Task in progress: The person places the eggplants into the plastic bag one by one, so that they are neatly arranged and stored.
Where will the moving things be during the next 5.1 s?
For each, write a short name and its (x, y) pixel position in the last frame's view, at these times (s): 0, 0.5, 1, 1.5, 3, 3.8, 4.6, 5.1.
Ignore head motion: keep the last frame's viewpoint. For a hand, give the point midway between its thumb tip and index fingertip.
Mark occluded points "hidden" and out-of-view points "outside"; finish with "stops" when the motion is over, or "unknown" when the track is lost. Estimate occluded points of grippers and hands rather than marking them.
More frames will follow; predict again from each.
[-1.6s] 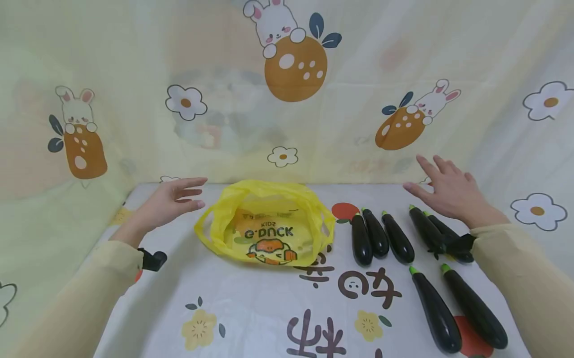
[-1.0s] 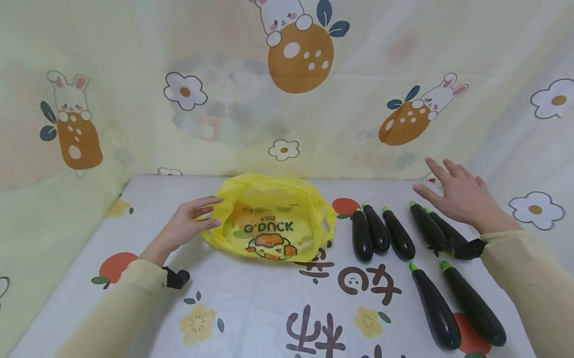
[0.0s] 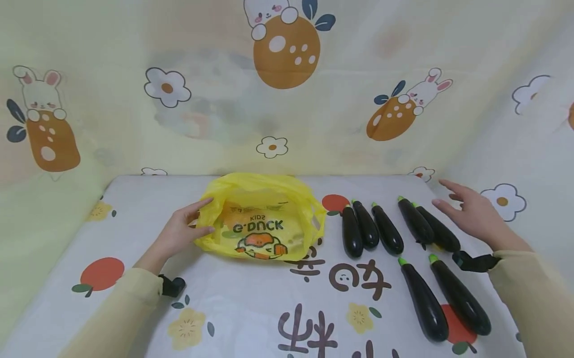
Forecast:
dark purple eggplant: (439, 230) (439, 230) (439, 230) (438, 223) (388, 196) (268, 210) (249, 212) (244, 214)
left hand: (225, 212) (227, 215) (228, 215) (229, 214) (229, 213) (233, 210) (241, 216) (241, 217)
right hand: (439, 190) (466, 203) (443, 215) (441, 224) (402, 200) (280, 213) (260, 214) (253, 221)

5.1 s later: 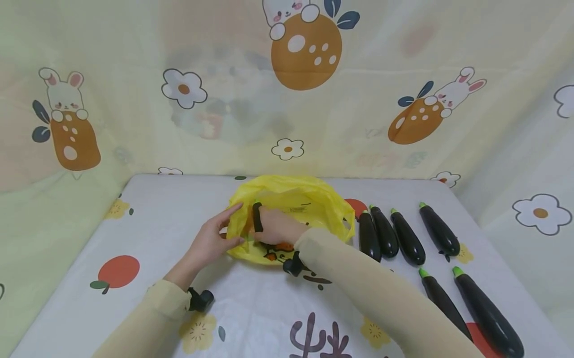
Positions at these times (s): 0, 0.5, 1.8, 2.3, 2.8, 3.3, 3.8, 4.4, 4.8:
dark purple eggplant: (257, 218) (262, 228) stops
dark purple eggplant: (440, 231) (440, 231) (440, 231) (437, 229) (448, 214) (409, 181) (339, 199) (294, 224) (283, 218)
right hand: (265, 225) (271, 213) (448, 214) (437, 225) (449, 208) (415, 180) (346, 198) (297, 219) (291, 218)

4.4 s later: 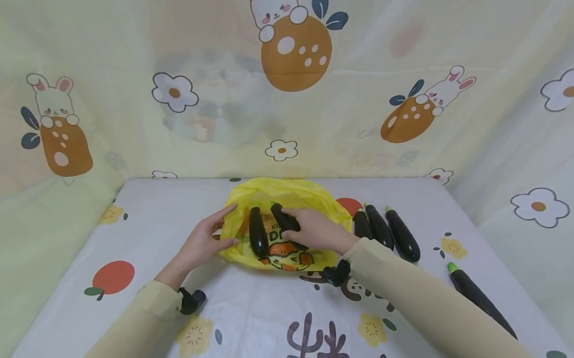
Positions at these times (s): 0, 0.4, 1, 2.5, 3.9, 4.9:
dark purple eggplant: (289, 226) (278, 219) (274, 221) (279, 231) stops
dark purple eggplant: (483, 311) (483, 311) (483, 311) (483, 311) (489, 287) (293, 235)
right hand: (291, 221) (286, 220) (281, 218) (433, 208) (483, 268) (293, 223)

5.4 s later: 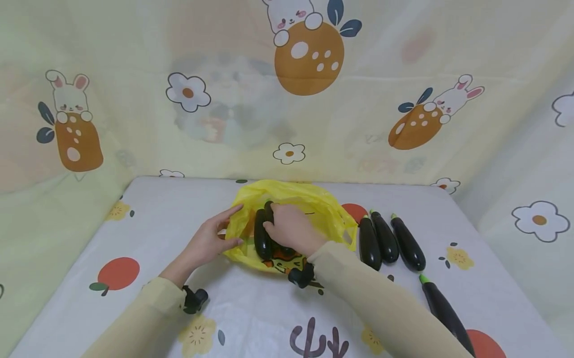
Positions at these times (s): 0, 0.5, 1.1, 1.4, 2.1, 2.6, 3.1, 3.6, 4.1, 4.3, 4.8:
dark purple eggplant: (271, 216) (271, 217) (272, 215) (271, 217) (276, 230) stops
dark purple eggplant: (447, 314) (447, 314) (447, 314) (447, 314) (447, 314) (447, 314) (451, 323) (449, 321) (470, 295) (455, 274) (369, 245)
right hand: (279, 215) (277, 223) (277, 219) (278, 215) (419, 219) (463, 254) (442, 297) (440, 300) (461, 268) (449, 249) (364, 227)

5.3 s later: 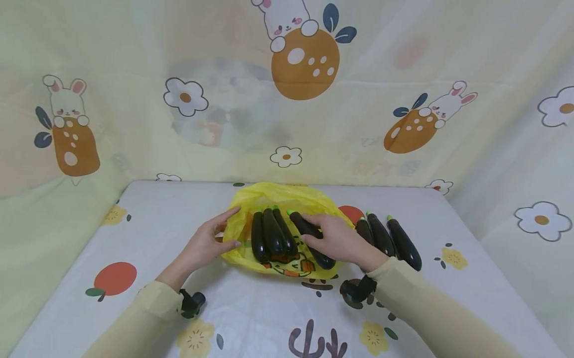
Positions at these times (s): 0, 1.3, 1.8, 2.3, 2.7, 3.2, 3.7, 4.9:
dark purple eggplant: (312, 240) (297, 230) (298, 232) (301, 236) stops
dark purple eggplant: (404, 244) (404, 244) (404, 244) (404, 244) (404, 244) (404, 244) (404, 244) (401, 225)
right hand: (309, 225) (301, 218) (300, 218) (342, 221) (410, 229) (418, 237) (404, 245) (411, 227)

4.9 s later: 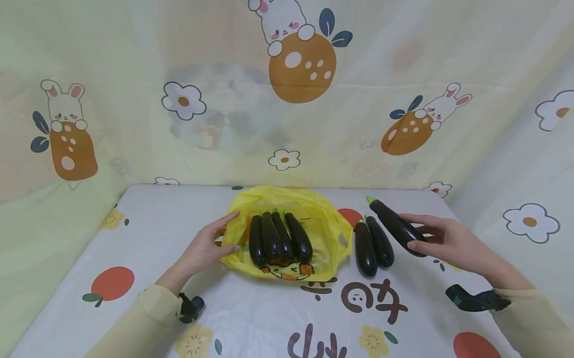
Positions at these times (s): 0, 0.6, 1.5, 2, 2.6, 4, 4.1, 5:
dark purple eggplant: (398, 228) (316, 237) (293, 228) (294, 230) stops
dark purple eggplant: (380, 242) (380, 242) (380, 242) (380, 242) (380, 242) (381, 236) (381, 236) (400, 214)
right hand: (409, 230) (328, 239) (296, 226) (298, 225) (364, 217) (381, 230) (382, 230) (403, 209)

